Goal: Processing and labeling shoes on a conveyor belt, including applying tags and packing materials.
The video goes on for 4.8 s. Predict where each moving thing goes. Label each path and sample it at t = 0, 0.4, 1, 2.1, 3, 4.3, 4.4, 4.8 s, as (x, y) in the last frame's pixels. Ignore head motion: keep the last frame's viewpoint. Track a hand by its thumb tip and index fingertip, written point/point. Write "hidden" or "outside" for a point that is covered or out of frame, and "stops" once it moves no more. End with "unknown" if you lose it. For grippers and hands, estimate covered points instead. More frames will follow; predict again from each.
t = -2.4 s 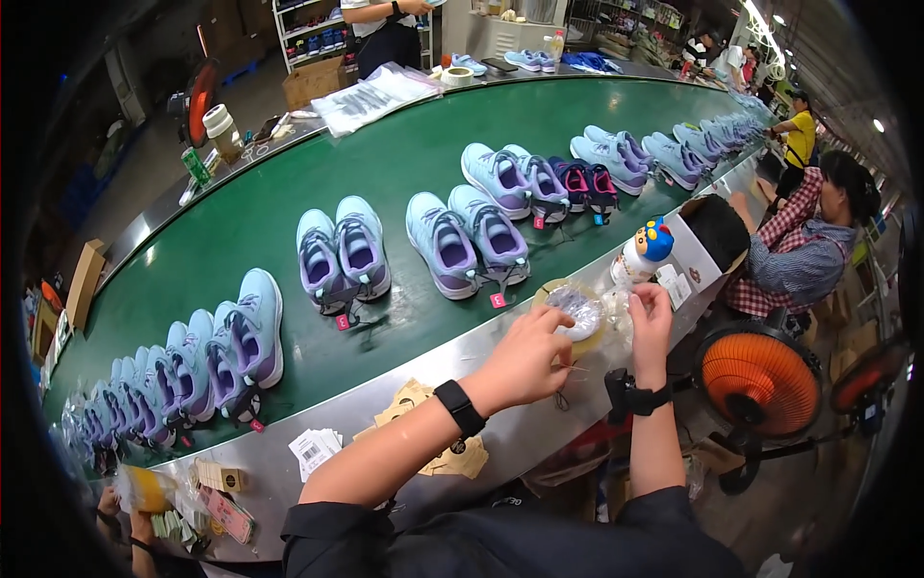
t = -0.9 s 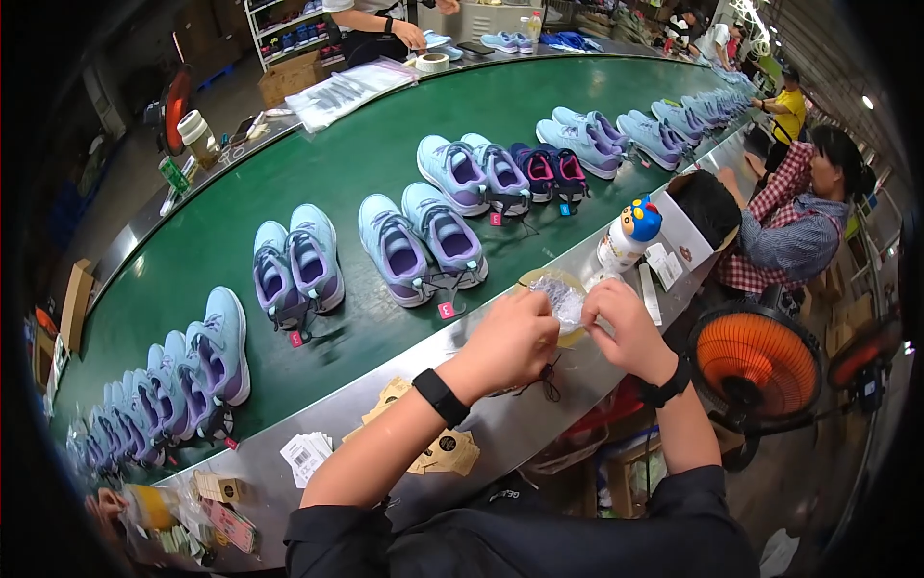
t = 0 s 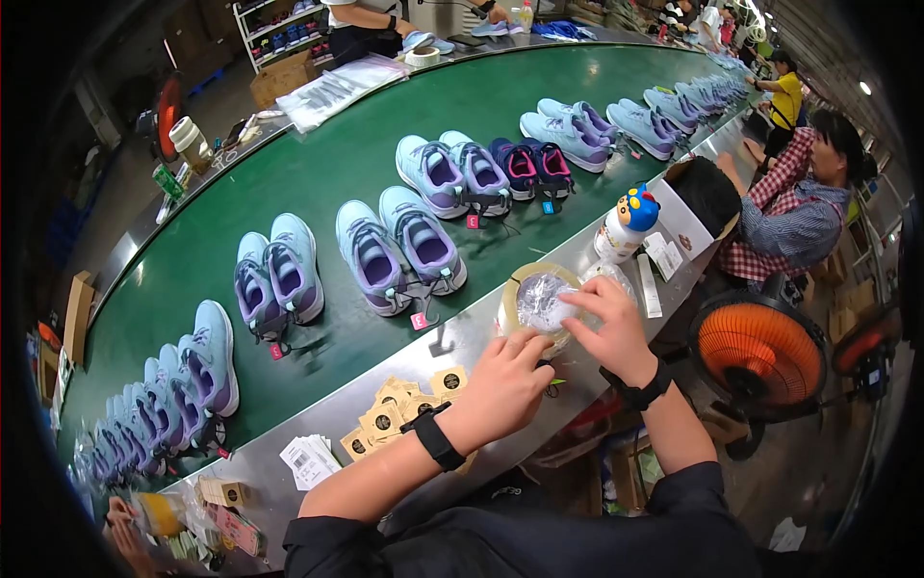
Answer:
pair of light blue and purple sneakers: (279, 276) (279, 276) (279, 276) (279, 276) (279, 276) (288, 309) (289, 308) (264, 323)
white barcode hang tag: hidden hidden hidden (276, 378) (304, 368) hidden hidden (315, 281)
left hand: (536, 386)/(536, 379) (563, 357)/(566, 346) (581, 339)/(584, 329) (279, 370)/(275, 361) (285, 342)/(291, 342) (297, 280)/(294, 283) (299, 279)/(295, 285) (272, 266)/(277, 265)
right hand: (575, 317)/(575, 305) (584, 284)/(580, 280) (652, 220)/(628, 231) (289, 361)/(282, 354) (300, 342)/(288, 332) (308, 273)/(309, 274) (305, 273)/(307, 274) (304, 258)/(303, 260)

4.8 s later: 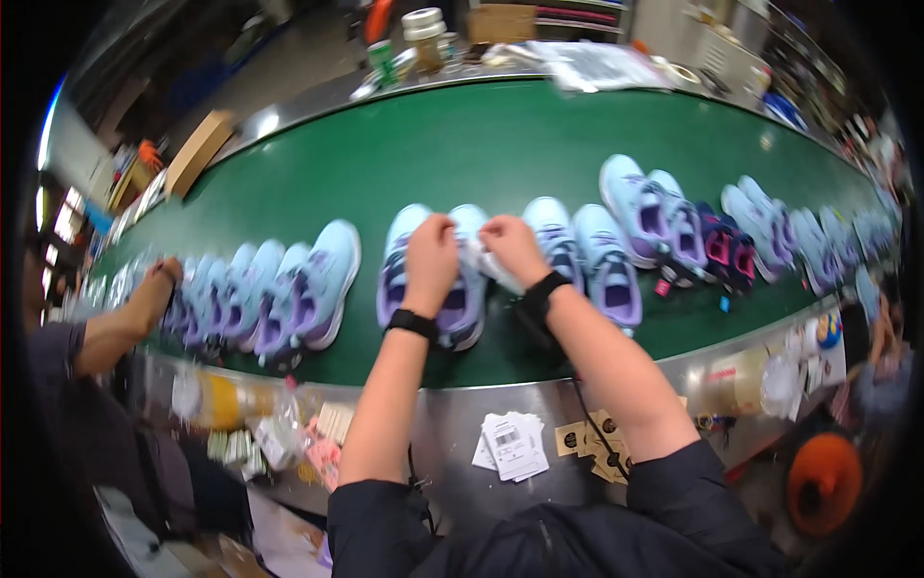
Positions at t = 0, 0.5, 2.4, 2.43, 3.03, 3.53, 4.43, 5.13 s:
white barcode hang tag: (492, 267) hidden (448, 273) stops
white barcode hang tag: hidden hidden (554, 429) (561, 428) (620, 398) (615, 385) (606, 370) (617, 357)
brown kraft hang tag: hidden hidden (606, 410) (609, 411) (609, 369) hidden hidden hidden
left hand: (450, 228)/(454, 228) (477, 235)/(466, 224) (534, 411)/(543, 390) (540, 414)/(549, 394) (607, 381)/(602, 367) (604, 369)/(600, 360) (595, 350)/(599, 337) (588, 330)/(593, 321)
right hand: (484, 233)/(481, 233) (494, 222)/(489, 218) (615, 412)/(623, 404) (614, 412)/(621, 404) (660, 373)/(643, 363) (623, 373)/(611, 337) (619, 349)/(599, 318) (613, 334)/(601, 309)

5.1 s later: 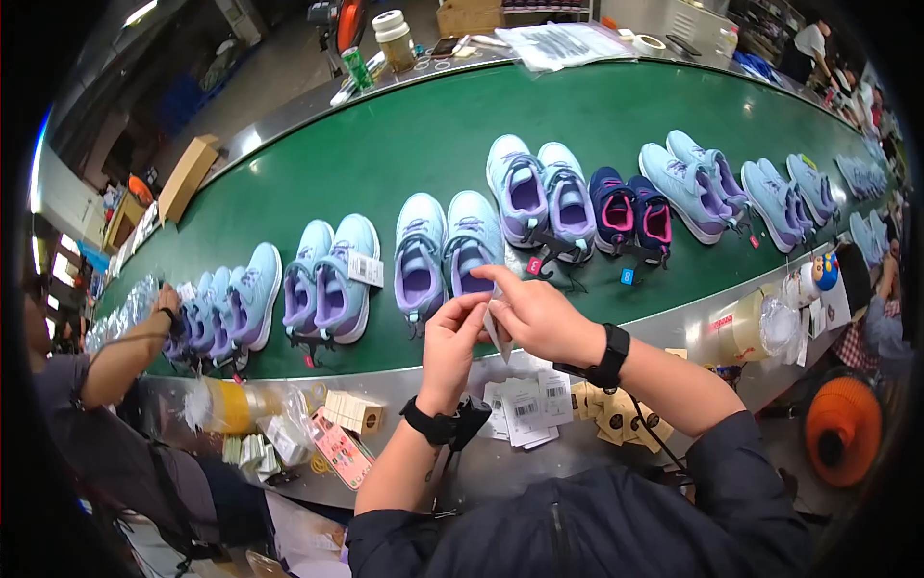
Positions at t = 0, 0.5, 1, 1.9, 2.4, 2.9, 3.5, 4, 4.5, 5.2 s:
white barcode hang tag: (498, 327) hidden hidden hidden hidden hidden (511, 253) stops
white barcode hang tag: hidden hidden hidden hidden hidden hidden (624, 378) (630, 360) (665, 329) (660, 302)
brown kraft hang tag: hidden hidden hidden hidden hidden hidden hidden (663, 359) (671, 297) (658, 288)
left hand: (476, 303)/(485, 294) (485, 312)/(463, 305) (460, 243)/(453, 244) (454, 247)/(458, 244) (456, 258)/(453, 244) (454, 259)/(444, 250) (619, 391)/(611, 348) (627, 343)/(629, 334) (656, 308)/(653, 297) (649, 298)/(647, 286)
right hand: (496, 304)/(482, 280) (498, 251)/(498, 253) (483, 245)/(482, 245) (477, 243)/(472, 242) (467, 253)/(465, 248) (459, 264)/(461, 260) (657, 304)/(644, 288) (667, 356)/(666, 349) (678, 312)/(670, 313) (671, 291)/(660, 271)

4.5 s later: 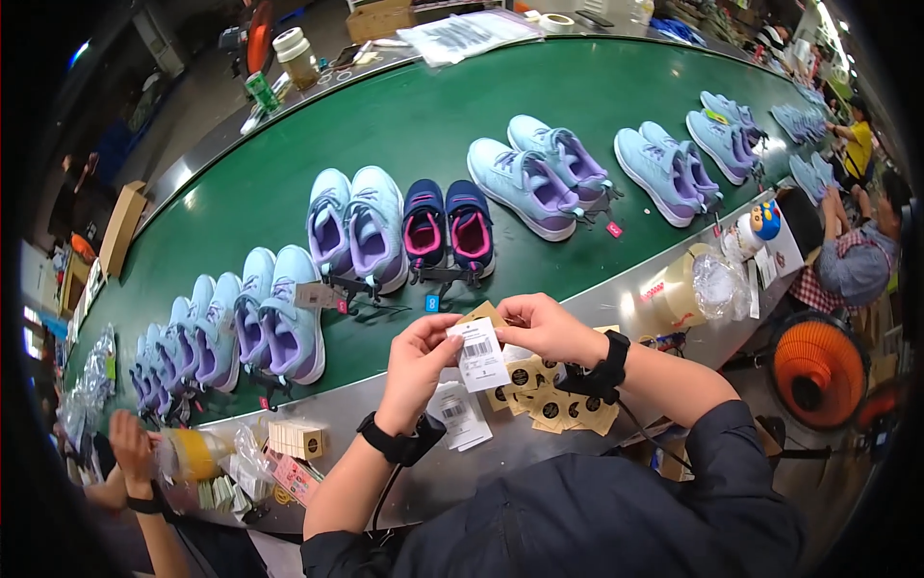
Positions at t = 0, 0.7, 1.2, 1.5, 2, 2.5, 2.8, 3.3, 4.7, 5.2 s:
pair of light blue and purple sneakers: (357, 228) (357, 228) (357, 228) (355, 227) (355, 258) (363, 262) (357, 264) (359, 266) (342, 267) (347, 267)
white barcode hang tag: (479, 354) (457, 330) (436, 316) (436, 295) hidden hidden hidden (410, 233) (373, 251) (367, 254)
brown kraft hang tag: (484, 316) (454, 313) hidden hidden hidden hidden hidden hidden hidden hidden
left hand: (460, 334)/(463, 319) (446, 324)/(444, 312) (413, 291)/(417, 295) (395, 268)/(366, 257) (378, 307)/(355, 305) (357, 244)/(350, 247) (348, 248)/(345, 245) (341, 244)/(335, 252) (351, 253)/(347, 247) (349, 258)/(343, 256)
right hand: (494, 333)/(487, 334) (470, 314)/(452, 294) (435, 291)/(422, 286) (416, 277)/(417, 279) (400, 240)/(399, 243) (372, 235)/(375, 235) (366, 238)/(367, 238) (353, 239)/(356, 238) (361, 247)/(357, 247) (358, 252)/(356, 252)

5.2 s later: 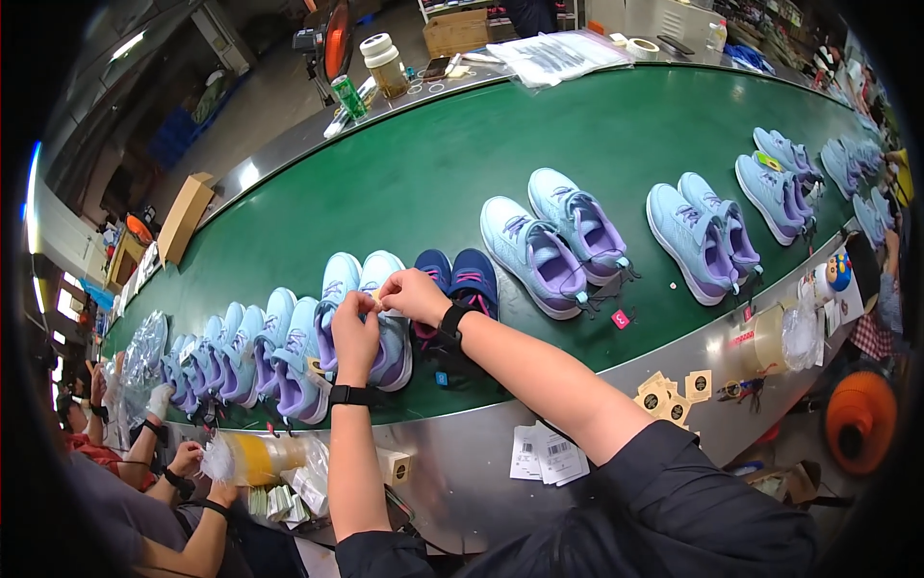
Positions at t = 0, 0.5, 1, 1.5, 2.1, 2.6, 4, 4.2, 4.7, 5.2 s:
pair of light blue and purple sneakers: (367, 319) (360, 318) (346, 351) stops
pair of navy and pink sneakers: (459, 286) (459, 286) (459, 286) (439, 298) (426, 245) (510, 436) (586, 494) stops
white barcode hang tag: (387, 309) (392, 321) (398, 335) (405, 353) stops
clear plastic bag of labels: hidden hidden hidden hidden hidden hidden (756, 465) (747, 479) (717, 492) (719, 488)
left hand: (373, 308)/(367, 306) (370, 312)/(364, 312) (373, 311)/(364, 302) (450, 360)/(436, 328) (425, 260)/(417, 255) (506, 486)/(485, 457) (735, 505)/(734, 467) (718, 489)/(714, 456) (702, 510)/(696, 503) (705, 515)/(704, 509)
right hand: (383, 303)/(382, 302) (381, 307)/(379, 302) (379, 293)/(385, 297) (771, 195)/(753, 199) (775, 448)/(771, 444) (761, 414)/(763, 410) (790, 468)/(787, 467) (776, 475)/(770, 480) (745, 489)/(749, 482) (720, 498)/(720, 497)

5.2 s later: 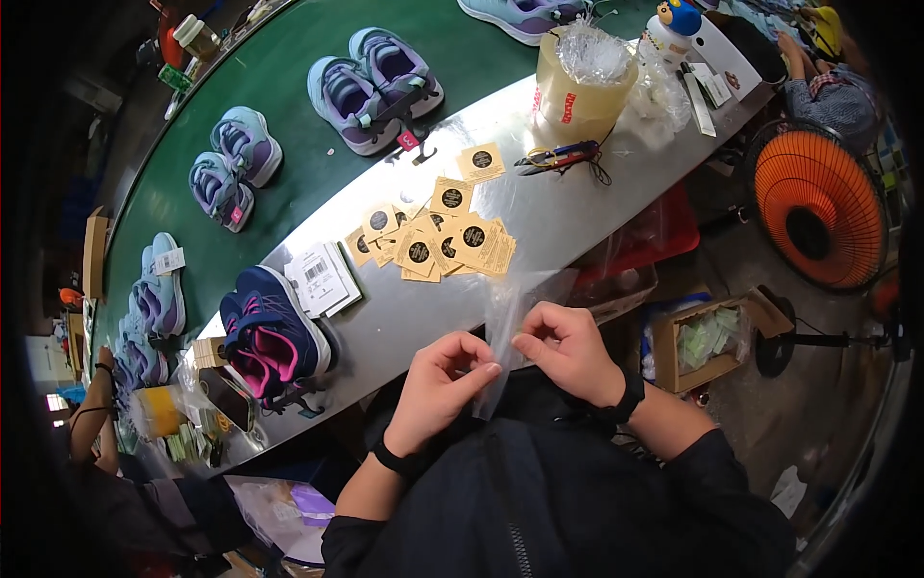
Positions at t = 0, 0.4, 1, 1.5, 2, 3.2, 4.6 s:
clear plastic bag of labels: (513, 327) (520, 325) (511, 331) (507, 328) (516, 344) (513, 357) hidden
left hand: (497, 368)/(499, 359) (504, 374)/(495, 366) (459, 379)/(465, 373) (476, 373)/(457, 353) (432, 377)/(446, 370) (483, 372)/(478, 362) (452, 351)/(455, 331)
right hand: (517, 342)/(527, 342) (508, 352)/(516, 356) (520, 366)/(528, 366) (546, 356)/(541, 347) (565, 353)/(557, 341) (538, 376)/(537, 364) (698, 243)/(699, 238)

